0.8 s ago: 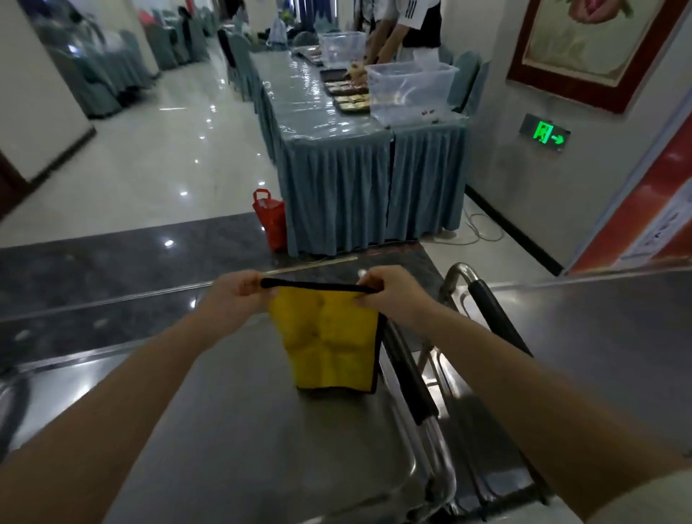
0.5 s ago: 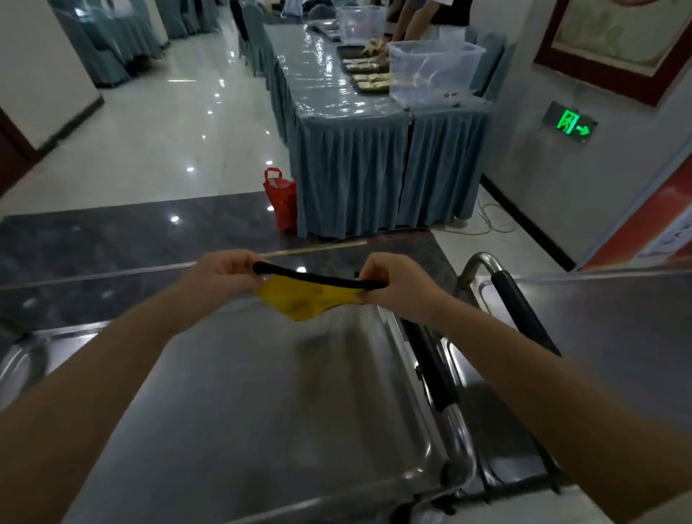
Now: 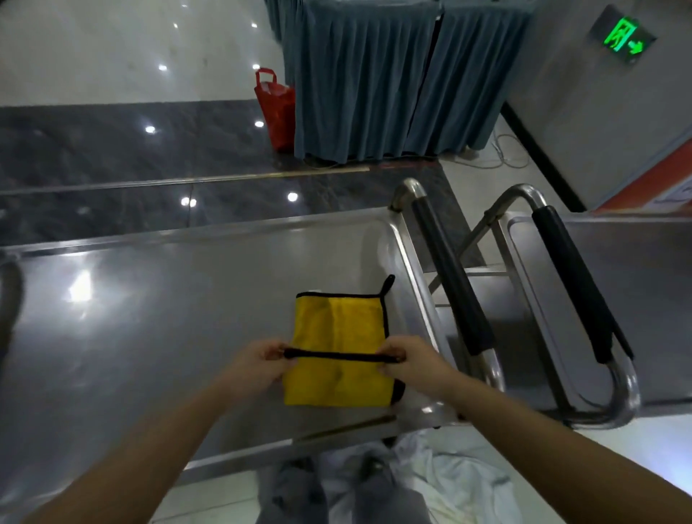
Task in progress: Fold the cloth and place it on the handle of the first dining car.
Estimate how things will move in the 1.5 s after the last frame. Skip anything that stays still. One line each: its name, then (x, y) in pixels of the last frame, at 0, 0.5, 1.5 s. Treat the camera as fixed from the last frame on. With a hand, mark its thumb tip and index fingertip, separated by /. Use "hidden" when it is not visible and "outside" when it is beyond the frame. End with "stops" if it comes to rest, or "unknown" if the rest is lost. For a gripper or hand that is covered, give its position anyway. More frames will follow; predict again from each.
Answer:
yellow cloth with black trim: (339, 349) (338, 339) (465, 316)
left hand: (292, 363)/(298, 361) (300, 338)/(286, 324) (418, 298)/(409, 305)
right hand: (379, 371)/(373, 360) (374, 335)/(381, 318) (514, 287)/(515, 291)

